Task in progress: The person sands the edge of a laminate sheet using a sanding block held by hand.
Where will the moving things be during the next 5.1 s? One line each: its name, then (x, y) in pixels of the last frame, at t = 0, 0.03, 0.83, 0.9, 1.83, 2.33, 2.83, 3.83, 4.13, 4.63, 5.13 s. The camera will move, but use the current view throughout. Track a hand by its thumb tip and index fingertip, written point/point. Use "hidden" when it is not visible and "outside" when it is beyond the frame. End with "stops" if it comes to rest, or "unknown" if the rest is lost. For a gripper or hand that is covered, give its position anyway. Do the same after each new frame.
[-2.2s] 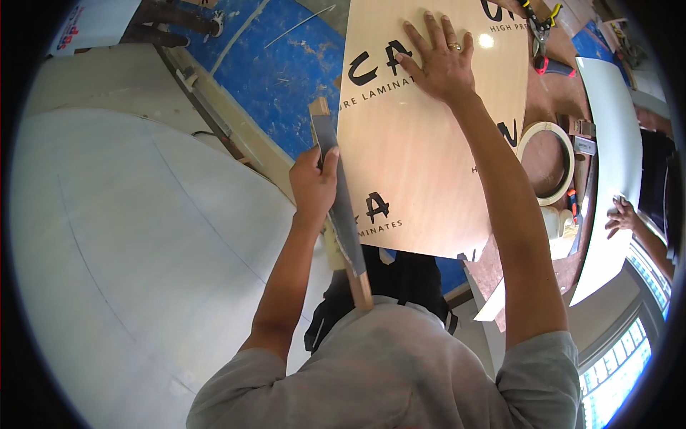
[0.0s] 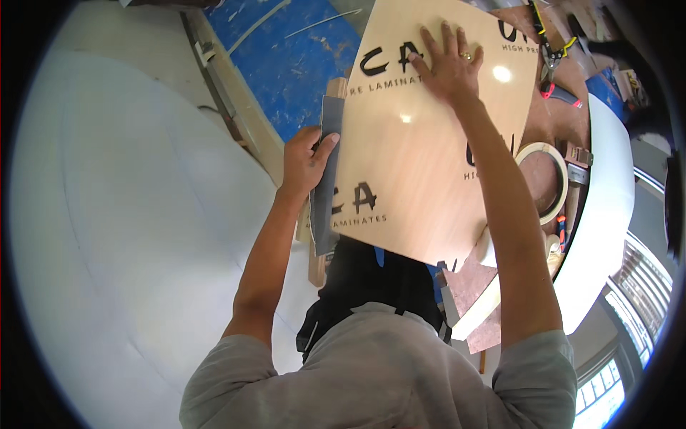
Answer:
wooden sanding block with grey sandpaper: (326, 177) (328, 168) (319, 153) (291, 153) (316, 235) (313, 233) (319, 182) (327, 162) (346, 101) (359, 84) (309, 252)
left hand: (336, 136)/(326, 138) (340, 127)/(328, 129) (324, 95)/(323, 107) (291, 102)/(299, 110) (304, 188)/(330, 186) (298, 180)/(321, 180) (328, 162)/(331, 150) (337, 128)/(331, 135) (366, 44)/(352, 54) (377, 24)/(362, 32) (313, 222)/(312, 221)
right hand: (414, 55)/(426, 27) (413, 55)/(425, 28) (415, 62)/(427, 33) (414, 59)/(426, 31) (383, 83)/(371, 66) (361, 205)/(349, 190) (426, 33)/(443, 9) (424, 35)/(440, 9) unknown

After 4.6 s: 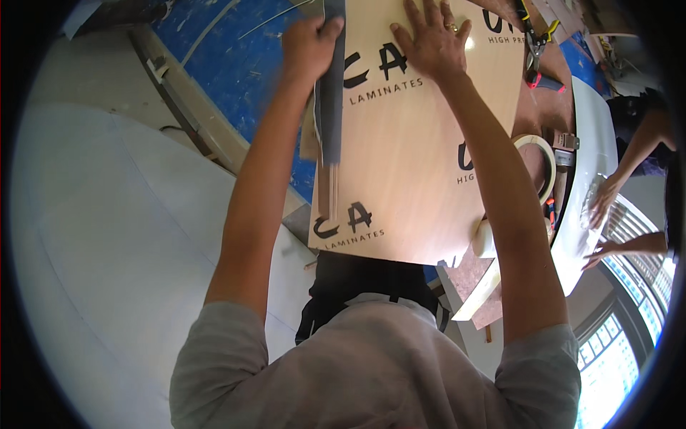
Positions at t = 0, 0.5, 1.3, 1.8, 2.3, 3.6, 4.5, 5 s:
wooden sanding block with grey sandpaper: (330, 91) (308, 275) (338, 21) (270, 233) (307, 260) (304, 258) (295, 258) (283, 250)
left hand: (345, 21)/(326, 30) (306, 246)/(305, 243) outside (255, 187)/(276, 185) (286, 219)/(309, 217) (286, 214)/(311, 213) (281, 210)/(301, 215) (282, 212)/(302, 215)

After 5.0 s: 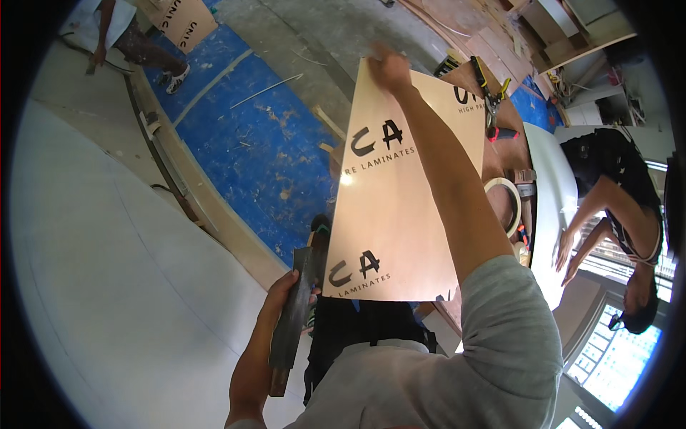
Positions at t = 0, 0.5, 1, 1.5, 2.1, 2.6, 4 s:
wooden sanding block with grey sandpaper: (294, 306) (267, 295) (242, 273) (188, 237) (304, 66) (369, 59) (376, 68)
left hand: (293, 269)/(309, 273) (270, 251)/(287, 259) (245, 232)/(259, 242) (200, 194)/(209, 206) (325, 61)/(321, 64) (396, 66)/(389, 65) (408, 72)/(402, 72)
right hand: (366, 60)/(370, 50) (354, 64)/(360, 65) (350, 82)/(360, 60) (444, 95)/(464, 91) (452, 129)/(479, 137) (452, 119)/(475, 133) (425, 101)/(451, 113)

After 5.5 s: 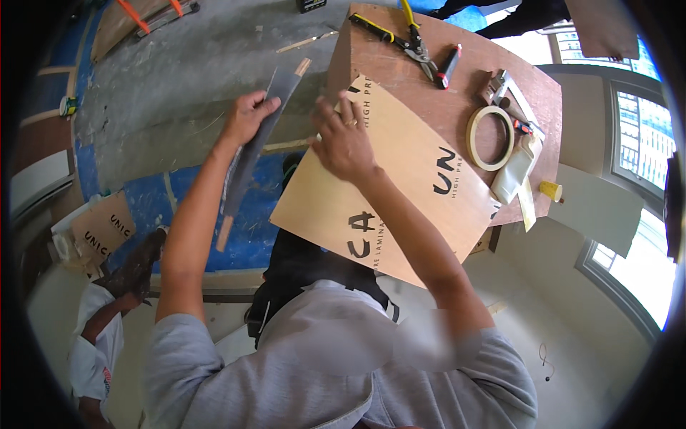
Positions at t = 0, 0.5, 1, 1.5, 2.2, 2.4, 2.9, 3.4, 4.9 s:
wooden sanding block with grey sandpaper: (257, 143) (314, 117) (276, 146) (308, 147) (312, 100) (318, 104) (317, 100) (243, 187) (250, 215)
left hand: (277, 100)/(273, 109) (345, 83)/(335, 84) (294, 117)/(282, 121) (336, 107)/(321, 105) (350, 62)/(333, 65) (348, 79)/(332, 80) (345, 69)/(327, 72) (251, 158)/(244, 170) (263, 178)/(257, 183)
right hand: (315, 142)/(316, 118) (367, 100)/(377, 82) (345, 110)/(349, 88) (381, 86)/(387, 59) (374, 86)/(382, 60) (372, 86)/(377, 65) (379, 84)/(380, 65) (321, 114)/(330, 102) (316, 125)/(318, 120)

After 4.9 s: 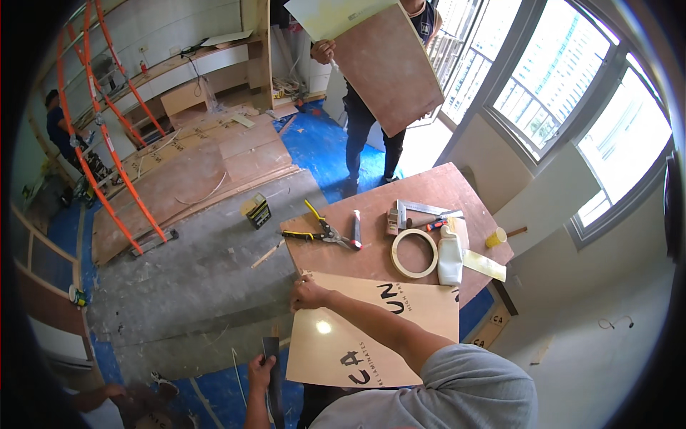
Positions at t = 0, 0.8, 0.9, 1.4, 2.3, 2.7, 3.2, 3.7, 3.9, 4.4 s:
wooden sanding block with grey sandpaper: (273, 384) (268, 381) (260, 379) (248, 375) (266, 349) (291, 326) (273, 302) (274, 293) (279, 286) (309, 274)
left hand: (274, 357)/(271, 362) (270, 359)/(268, 361) (264, 355)/(262, 357) (251, 352)/(248, 353) (272, 323)/(267, 326) (296, 294)/(289, 303) (282, 273)/(273, 281) (286, 275)/(277, 274) (293, 275)/(286, 268) (326, 270)/(328, 265)
right hand: (295, 312)/(296, 308) (302, 285)/(301, 280) (302, 283)/(302, 275) (296, 285)/(307, 265) (320, 266)/(319, 262) (315, 273)/(313, 271) (312, 272)/(310, 269) (344, 286)/(350, 272) (360, 294)/(369, 276) (441, 383)/(444, 390)

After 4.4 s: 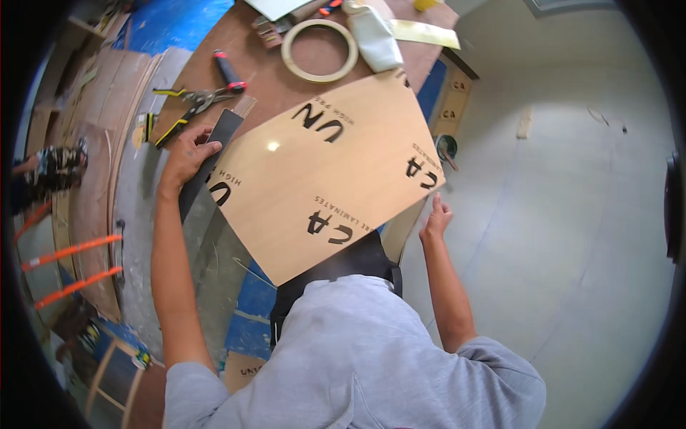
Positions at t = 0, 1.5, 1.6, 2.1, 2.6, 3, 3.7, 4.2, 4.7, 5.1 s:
wooden sanding block with grey sandpaper: (207, 161) (268, 204) (285, 211) (314, 276) (354, 263) (355, 251) (361, 252) (387, 254) (389, 233) (344, 281)
wood-grain laminate sheet with black lettering: (327, 174) (315, 113) (312, 114) (281, 171) (291, 171) (291, 166) (288, 153) (294, 152) (299, 160) (302, 166)
left hand: (220, 142)/(221, 133) (251, 171)/(248, 160) (260, 180)/(256, 172) (283, 265)/(279, 254) (320, 262)/(313, 253) (326, 246)/(316, 239) (328, 260)/(322, 255) (364, 254)/(357, 255) (367, 231)/(361, 235) (289, 289)/(283, 283)
right hand: (433, 191)/(440, 196) (372, 42)/(353, 48) (347, 35)/(336, 42) (264, 77)/(260, 99) (237, 104)/(241, 107) (238, 104)/(243, 100) (263, 118)/(244, 99) (301, 134)/(279, 115) unknown

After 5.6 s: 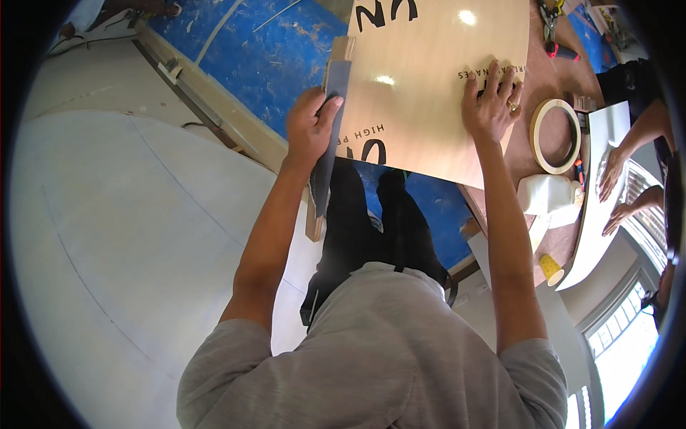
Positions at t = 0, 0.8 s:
wooden sanding block with grey sandpaper: (327, 137) (322, 124)
left hand: (339, 98)/(334, 92) (339, 121)/(340, 107)

